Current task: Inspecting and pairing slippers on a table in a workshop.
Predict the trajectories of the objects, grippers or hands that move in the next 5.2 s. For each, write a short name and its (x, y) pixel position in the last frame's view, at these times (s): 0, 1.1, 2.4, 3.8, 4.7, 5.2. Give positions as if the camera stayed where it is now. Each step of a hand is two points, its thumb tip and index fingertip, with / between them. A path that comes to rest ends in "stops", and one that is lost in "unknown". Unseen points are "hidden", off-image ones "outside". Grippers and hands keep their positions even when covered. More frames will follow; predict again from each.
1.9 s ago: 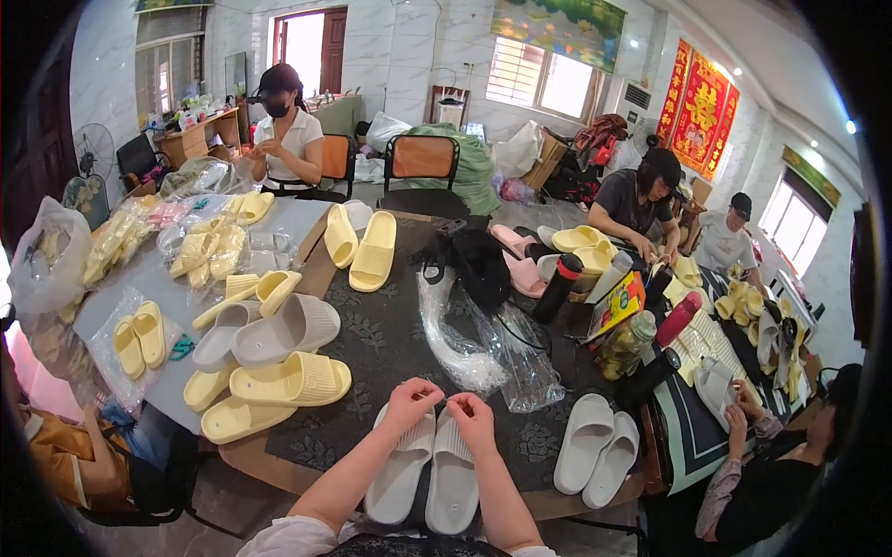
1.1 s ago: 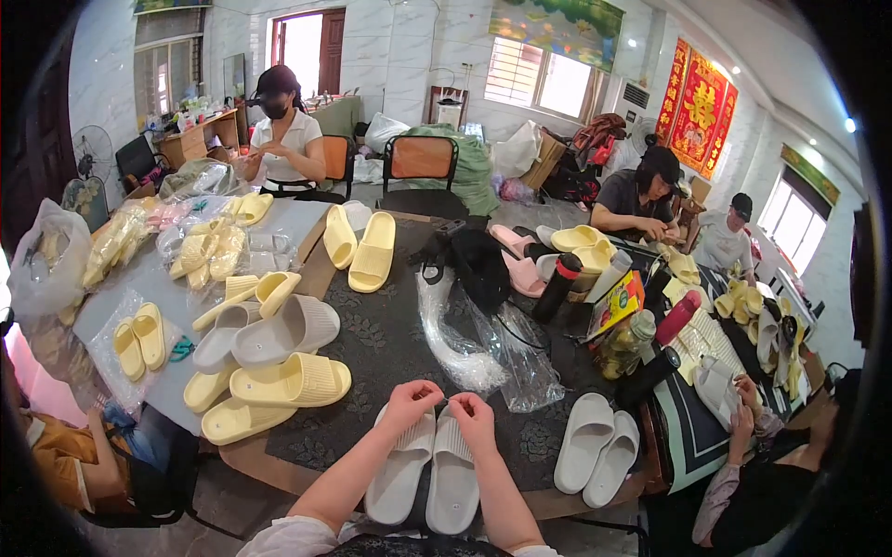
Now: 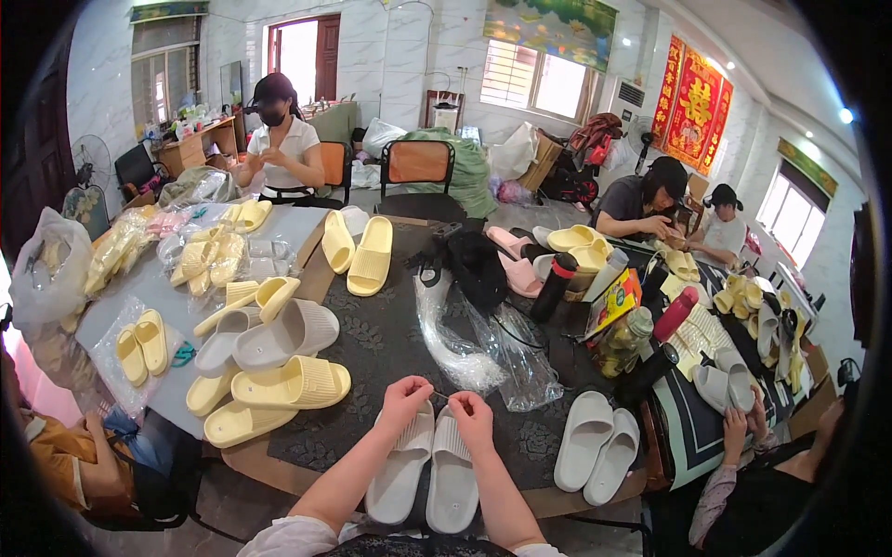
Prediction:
pair of gray slippers: (424, 471) (422, 460) (608, 428) (705, 388) stops
pair of yellow slippers: (256, 299) (249, 302) (433, 426) (422, 460) stops
left hand: (430, 388)/(430, 389) (279, 328)/(258, 299) (444, 489)/(463, 475) (423, 410)/(431, 403) (425, 392)/(424, 389) (421, 388)/(421, 388)
right hand: (452, 401)/(452, 399) (412, 468)/(440, 457) (603, 438)/(615, 444) (464, 459)/(471, 444) (435, 400)/(435, 401) (436, 402)/(437, 398)

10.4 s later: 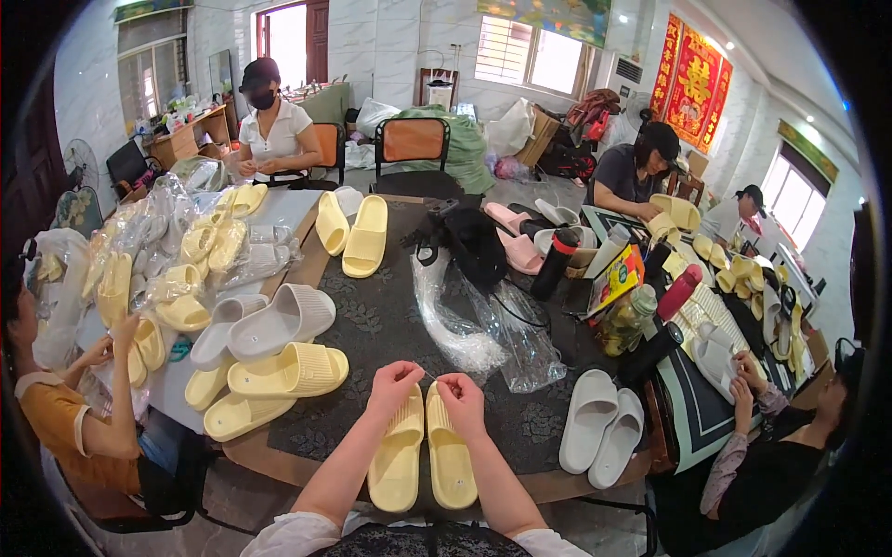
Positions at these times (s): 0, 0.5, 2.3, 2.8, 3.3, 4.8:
pair of yellow slippers: (422, 450) (422, 450) (419, 436) (420, 436) (570, 410) (601, 414)
pair of gray slippers: (263, 323) (263, 323) (279, 316) (270, 310) (279, 311) (429, 436)
left hand: (421, 373)/(421, 373) (423, 374)/(422, 375) (272, 315)/(257, 285) (272, 320)/(259, 316) (272, 311)/(265, 298) (432, 476)/(419, 432)
right hand: (440, 384)/(441, 381) (442, 382)/(442, 378) (415, 451)/(442, 445) (413, 438)/(431, 447) (570, 423)/(580, 433) (479, 442)/(506, 404)

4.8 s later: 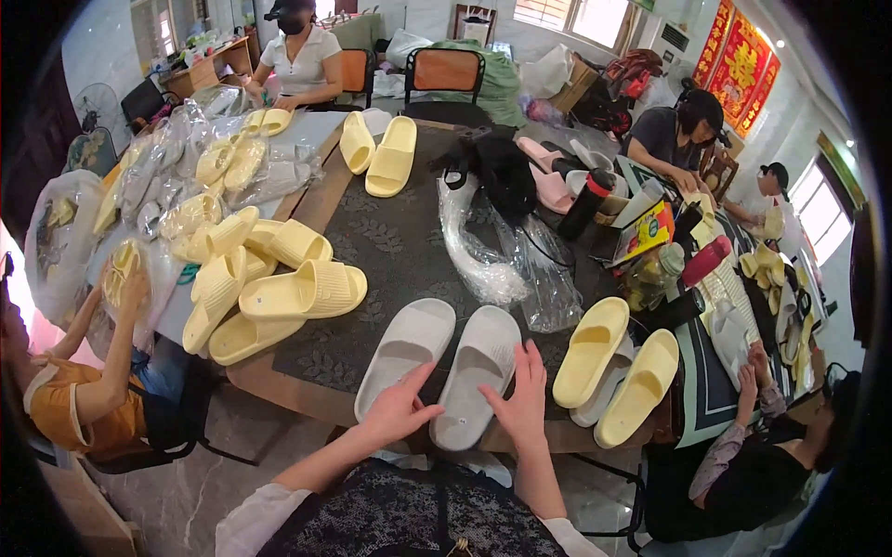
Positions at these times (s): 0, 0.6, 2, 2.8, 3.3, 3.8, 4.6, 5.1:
pair of gray slippers: (440, 369) (444, 369) (439, 397) stops
left hand: (439, 412)/(431, 364) (406, 416)/(415, 389) (454, 306)/(456, 305) (457, 311)/(456, 310) (460, 314)/(461, 314) (458, 313)/(459, 318) stops
right hand: (492, 381)/(525, 343) outside (474, 336)/(482, 332) (465, 319)/(466, 319) stops

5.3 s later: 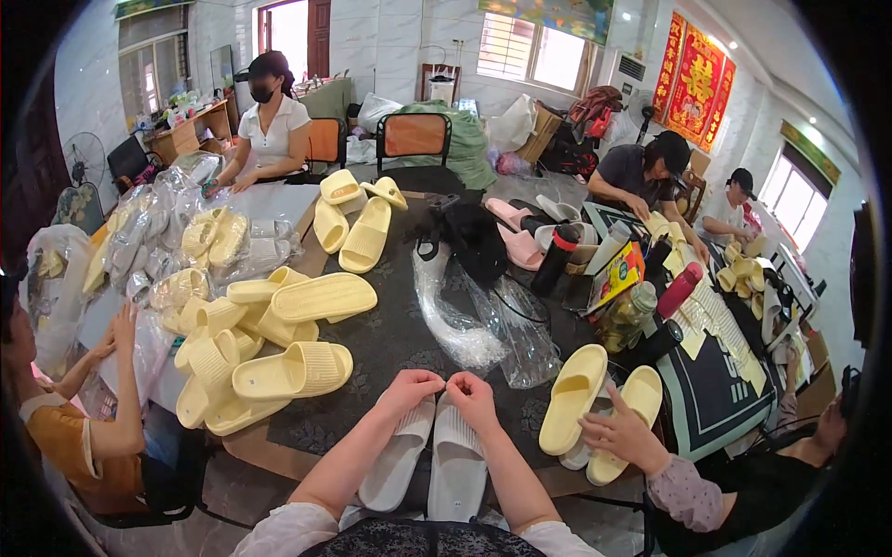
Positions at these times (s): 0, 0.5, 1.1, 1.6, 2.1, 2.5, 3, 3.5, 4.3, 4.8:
pair of yellow slippers: (307, 297) (307, 297) (307, 297) (307, 297) (307, 297) (307, 297) (307, 297) (307, 297) (300, 263) (362, 289)
left hand: (441, 384)/(444, 386) (446, 385)/(448, 388) (436, 380)/(438, 383) (439, 384)/(441, 388) (438, 385)/(439, 390) (441, 388)/(442, 387) (434, 364)/(437, 366) (386, 376)/(382, 356) (309, 297)/(282, 263) (319, 318)/(341, 311)
right hand: (449, 384)/(449, 387) (450, 383)/(450, 385) (443, 384)/(444, 384) (445, 385)/(444, 387) (444, 388)/(445, 390) (444, 383)/(443, 385) (467, 382)/(471, 376) (433, 478)/(450, 452) (419, 473)/(447, 452) (417, 450)/(440, 456)

